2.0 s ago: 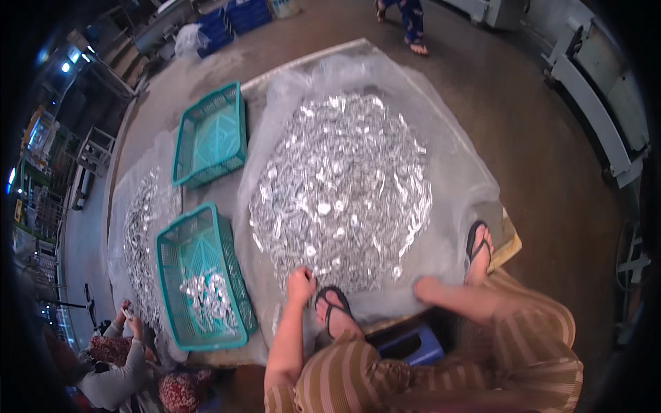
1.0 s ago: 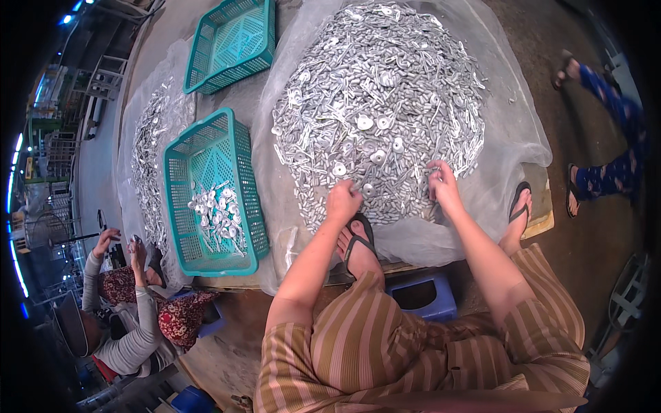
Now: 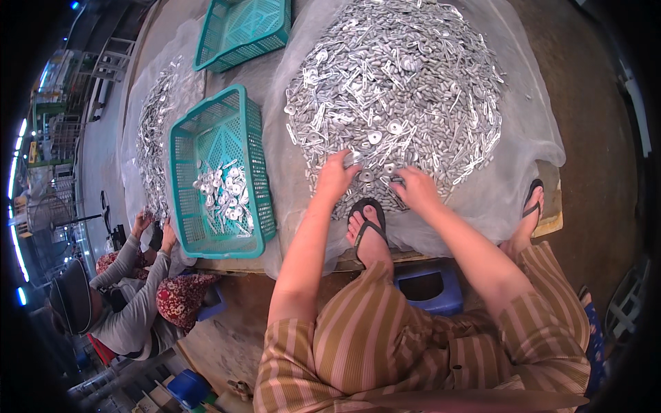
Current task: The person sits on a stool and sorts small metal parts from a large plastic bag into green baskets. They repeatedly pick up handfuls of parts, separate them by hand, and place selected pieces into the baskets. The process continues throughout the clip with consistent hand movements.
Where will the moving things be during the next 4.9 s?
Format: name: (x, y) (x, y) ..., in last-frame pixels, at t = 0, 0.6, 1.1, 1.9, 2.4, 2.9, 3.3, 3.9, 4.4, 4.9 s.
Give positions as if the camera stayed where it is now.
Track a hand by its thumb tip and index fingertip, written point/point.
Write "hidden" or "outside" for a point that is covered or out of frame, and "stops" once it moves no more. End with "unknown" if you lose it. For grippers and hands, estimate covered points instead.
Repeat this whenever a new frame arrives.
round silver metal disc: (349, 159) (303, 169) hidden hidden hidden hidden hidden hidden hidden hidden
round silver metal disc: hidden (336, 162) (336, 162) (336, 162) (336, 162) (338, 180) (236, 175) hidden hidden hidden
left hand: (354, 168)/(345, 158) (313, 167)/(309, 164) (313, 179)/(295, 170) (291, 186)/(288, 178) (338, 176)/(330, 167) (336, 192)/(337, 184) (255, 179)/(248, 172) (353, 196)/(348, 192) (358, 181)/(353, 171) (359, 182)/(357, 170)
right hand: (396, 186)/(400, 176) (394, 192)/(400, 186) (424, 185)/(420, 176) (424, 181)/(423, 181) (420, 199)/(426, 188) (411, 195)/(417, 187) (426, 187)/(427, 183) (423, 192)/(432, 183) (426, 175)/(432, 169) (432, 164)/(431, 173)

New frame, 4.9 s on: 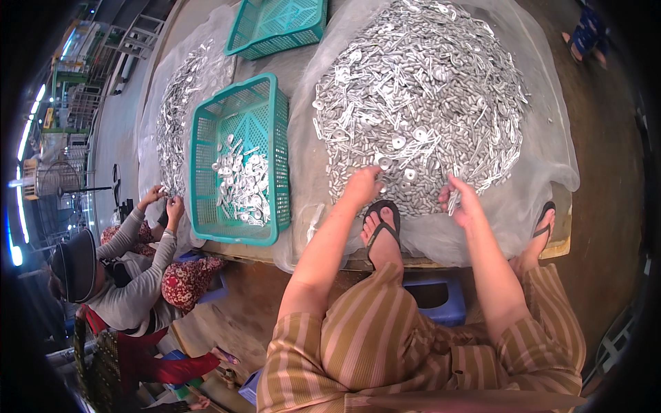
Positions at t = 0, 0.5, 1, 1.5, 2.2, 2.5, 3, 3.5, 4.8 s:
bunch of thin silver metal strips: (452, 200) (538, 185) (491, 189) (432, 193) (445, 201) (448, 199) (448, 201) (452, 199) (448, 205)
long silver metal piece: hidden hidden hidden hidden hidden (359, 178) (345, 175) (323, 183) hidden
left hand: (379, 184)/(378, 171) (270, 154)/(254, 139) (361, 172)/(376, 148) (384, 180)/(394, 146) (371, 201)/(371, 161) (365, 191)/(366, 173) (356, 177)/(353, 167) (334, 187)/(330, 177) (335, 184)/(330, 176)
right hand: (452, 175)/(450, 184) (545, 167)/(543, 164) (431, 152)/(422, 134) (432, 197)/(429, 183) (434, 182)/(437, 183) (438, 183)/(440, 184) (439, 185)/(442, 186) (441, 186)/(445, 187) (439, 186)/(439, 190)

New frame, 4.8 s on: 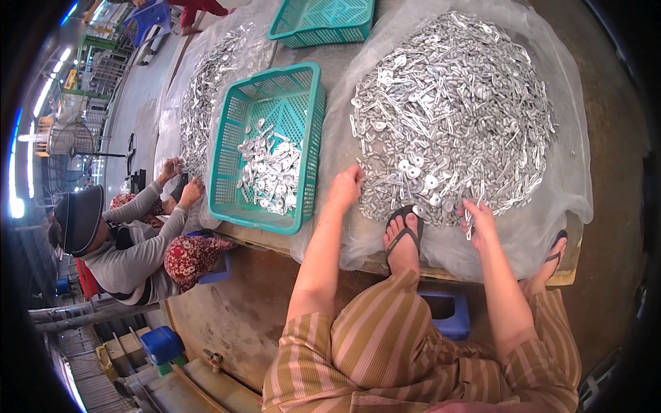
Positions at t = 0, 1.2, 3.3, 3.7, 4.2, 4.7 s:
bunch of thin silver metal strips: (470, 219) (463, 219) (524, 208) (515, 208) (493, 208) (496, 214)
small bunch of silver metal parts: hidden hidden hidden (403, 174) (401, 193) (347, 166)
left hand: (360, 184)/(356, 176) (382, 187)/(382, 176) (415, 170)/(409, 144) (405, 179)/(410, 170) (406, 207)/(401, 187) (352, 172)/(348, 158)
right hand: (464, 200)/(463, 203) (455, 203)/(456, 206) (530, 190)/(529, 188) (522, 178)/(515, 183) (492, 185)/(484, 190) (495, 189)/(486, 194)

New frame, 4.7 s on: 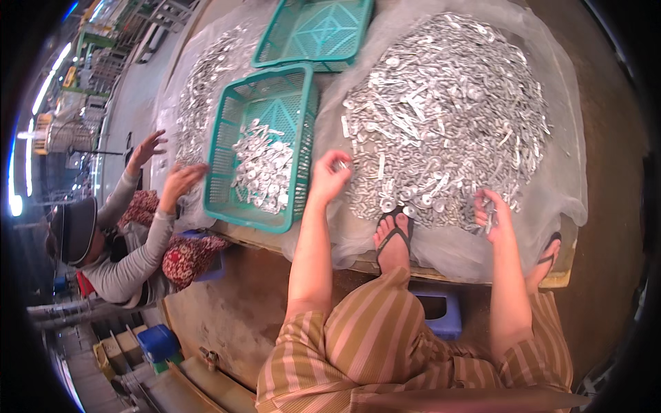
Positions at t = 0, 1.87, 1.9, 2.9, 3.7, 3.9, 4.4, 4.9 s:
handful of silver discs and strips: hidden (465, 202) (466, 203) (450, 210) (436, 213) (457, 200) (455, 184) (464, 195)
left hand: (345, 171)/(341, 157) (382, 180)/(378, 173) (380, 176)/(375, 168) (403, 190)/(398, 177) (395, 195)/(401, 188) (413, 214)/(404, 201) (344, 152)/(335, 141) (382, 187)/(380, 180)
right hand: (487, 190)/(479, 195) (463, 192)/(464, 193) (464, 192)/(465, 191) (451, 213)/(456, 206) (435, 218)/(442, 215) (452, 205)/(454, 202) (452, 190)/(464, 182) (464, 199)/(462, 188)

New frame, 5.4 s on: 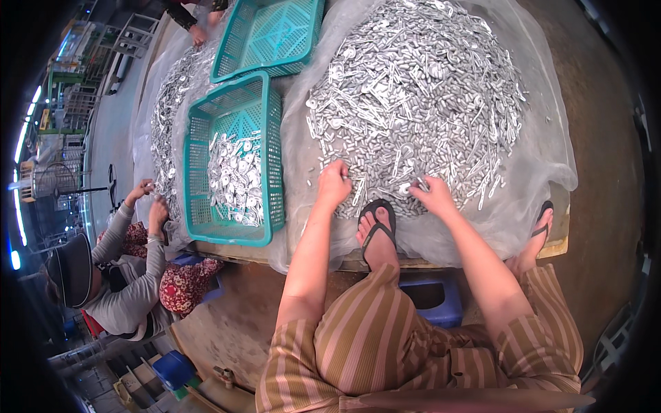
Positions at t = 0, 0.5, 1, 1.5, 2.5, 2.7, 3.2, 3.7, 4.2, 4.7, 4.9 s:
handful of silver discs and strips: (420, 186) (417, 187) (411, 184) (394, 193) (404, 177) (380, 187) hidden hidden hidden hidden hidden
long silver metal piece: hidden hidden hidden hidden hidden hidden hidden hidden (356, 164) (349, 166) (331, 162)
left hand: (344, 181)/(342, 177) (355, 187)/(350, 180) (367, 198)/(356, 185) (309, 175)/(301, 162) (397, 178)/(391, 166) (379, 173)/(376, 172) (292, 142)/(273, 135) (373, 182)/(377, 171) (358, 169)/(356, 160) (354, 175)/(348, 168) (338, 169)/(335, 163)
right hand: (412, 190)/(415, 184) (413, 191)/(416, 184) (405, 193)/(404, 186) (399, 203)/(399, 194) (420, 163)/(395, 169) (408, 164)/(378, 172) (486, 179)/(492, 180) (478, 183)/(485, 183) (495, 177)/(495, 174) (478, 173)/(489, 178) (478, 171)/(488, 178)

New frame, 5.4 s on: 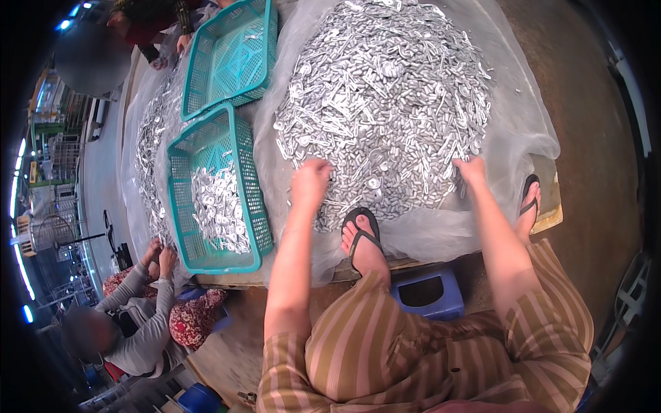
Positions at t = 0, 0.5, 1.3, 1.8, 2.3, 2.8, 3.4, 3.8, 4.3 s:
bunch of slender silver metal pieces: (462, 173) (467, 176) (463, 187) (483, 173) (472, 177) (480, 176) (480, 171) (473, 179) (476, 174)
left hand: (327, 167)/(320, 163) (324, 177)/(324, 169) (340, 202)/(337, 196) (286, 181)/(284, 175) (376, 187)/(371, 175) (358, 189)/(352, 177) (354, 189)/(353, 183) (357, 193)/(357, 185) (360, 188)/(357, 183)
right hand: (454, 161)/(461, 161) (474, 168)/(472, 162) (456, 193)/(464, 178) (481, 177)/(486, 177) (467, 180)/(476, 177) (482, 179)/(479, 171) (475, 163)/(477, 164) (471, 178)/(478, 178) (470, 178)/(475, 172)

